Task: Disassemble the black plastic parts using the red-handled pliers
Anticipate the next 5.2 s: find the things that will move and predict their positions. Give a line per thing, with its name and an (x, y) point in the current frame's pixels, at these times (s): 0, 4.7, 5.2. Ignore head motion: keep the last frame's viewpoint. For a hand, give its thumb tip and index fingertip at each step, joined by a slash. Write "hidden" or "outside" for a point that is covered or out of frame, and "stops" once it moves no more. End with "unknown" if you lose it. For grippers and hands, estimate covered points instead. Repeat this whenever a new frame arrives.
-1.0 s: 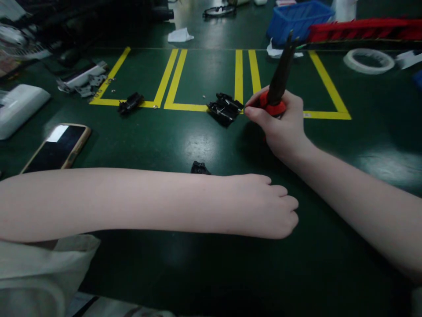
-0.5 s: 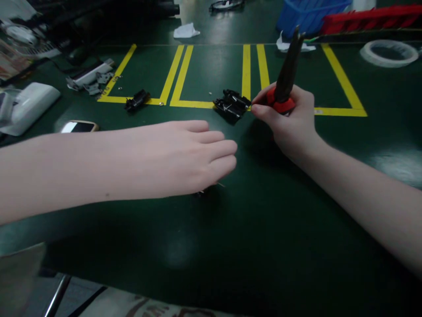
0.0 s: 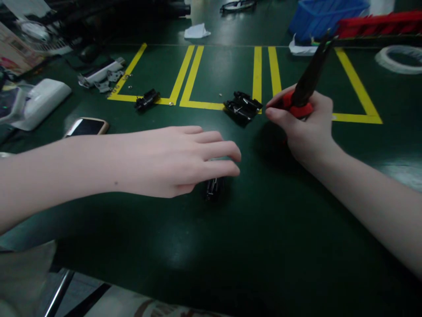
red-handled needle-nose pliers: (300, 101) (255, 147) (256, 151)
left hand: (200, 176)/(231, 178) (134, 118)/(148, 123) (155, 110)/(151, 102)
right hand: (263, 111)/(268, 108) (248, 138)/(238, 127) (245, 141)/(237, 132)

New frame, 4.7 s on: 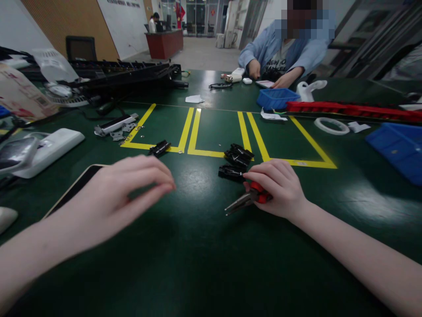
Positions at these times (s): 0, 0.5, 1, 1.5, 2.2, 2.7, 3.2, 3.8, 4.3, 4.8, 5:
red-handled needle-nose pliers: (257, 193) (259, 196) (262, 202) (260, 209) (254, 210) (250, 216) (248, 218) stops
black plastic part: (160, 148) (159, 149) (208, 225) (213, 232) (211, 237) (212, 247) (213, 248) (214, 249) (215, 248) stops
left hand: (163, 174)/(167, 174) (164, 156)/(157, 148) (205, 236)/(210, 217) (215, 239)/(214, 217) (223, 248)/(215, 230) (225, 260)/(223, 247) (242, 273)/(222, 248) (242, 274)/(224, 246) (242, 271)/(225, 241) (240, 270)/(226, 237) (240, 267)/(226, 234)
right hand: (249, 184)/(242, 176) (247, 186)/(242, 180) (247, 192)/(240, 188) (244, 199)/(245, 200) (240, 227)/(240, 198) (262, 243)/(239, 203) (249, 231)/(240, 206) (248, 229)/(239, 210) (246, 220)/(240, 210) (246, 213)/(241, 214) (247, 211)/(242, 214)

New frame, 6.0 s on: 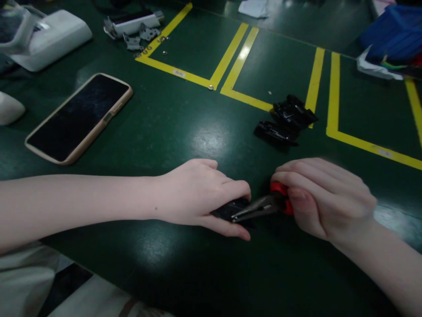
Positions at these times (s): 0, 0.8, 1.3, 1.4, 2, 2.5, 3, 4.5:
red-handled needle-nose pliers: (280, 198) (279, 197) (281, 195) (281, 195) (281, 196) (280, 194) (277, 192) (318, 185)
black plastic part: (231, 211) (229, 211) (230, 210) (230, 211) (231, 209) (231, 208) (232, 199) (231, 173)
left hand: (249, 242)/(237, 202) (246, 241)/(235, 202) (247, 241)/(237, 202) (248, 242)/(237, 202) (248, 240)/(238, 201) (248, 239)/(238, 199) (252, 228)/(241, 192) (224, 179)/(227, 171)
right hand: (287, 186)/(274, 188) (288, 184)/(274, 185) (290, 182)/(275, 184) (288, 182)/(275, 184) (287, 181)/(276, 182) (286, 180)/(275, 182) (282, 178)/(273, 180) (324, 195)/(329, 170)

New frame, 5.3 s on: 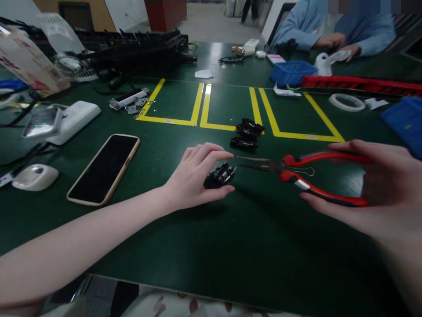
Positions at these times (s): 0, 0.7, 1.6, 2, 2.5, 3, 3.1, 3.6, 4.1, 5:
red-handled needle-nose pliers: (290, 168) (281, 185) (272, 185) (280, 186) (280, 189) (279, 190) (278, 189) (279, 189) (273, 183) (298, 204)
black plastic part: (220, 175) (228, 173) (230, 169) (231, 167) (234, 167) (234, 168) (234, 168) (235, 168) (235, 168) (230, 190)
left hand: (230, 183)/(230, 156) (229, 179)/(230, 177) (232, 176)/(229, 176) (233, 178)/(235, 177) (230, 178)/(234, 178) (229, 176)/(233, 176) (229, 176)/(232, 176) (228, 177)/(233, 179) (228, 175)/(233, 178) (308, 205)/(332, 195)
right hand: (298, 195)/(364, 140) (292, 205)/(333, 156) (277, 196)/(280, 162) (285, 199)/(299, 164) (291, 204)/(296, 193) (289, 203)/(299, 196) (289, 205)/(297, 199) (284, 202)/(296, 190) (283, 193)/(284, 188) (299, 215)/(336, 176)

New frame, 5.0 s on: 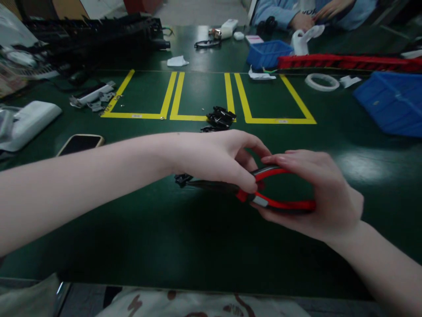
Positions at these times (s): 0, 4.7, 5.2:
red-handled needle-nose pliers: (248, 188) (242, 156) (244, 156)
right hand: (255, 197)/(273, 156) (255, 190)/(288, 128) (255, 193)/(294, 127)

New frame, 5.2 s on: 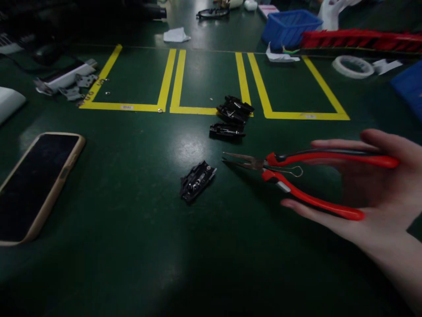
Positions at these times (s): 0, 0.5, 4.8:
red-handled needle-nose pliers: (271, 167) (285, 179) (282, 193)
black plastic part: (198, 181) (198, 181) (191, 197)
right hand: (280, 213)/(380, 136) (305, 210)/(344, 148) (297, 226)/(321, 155)

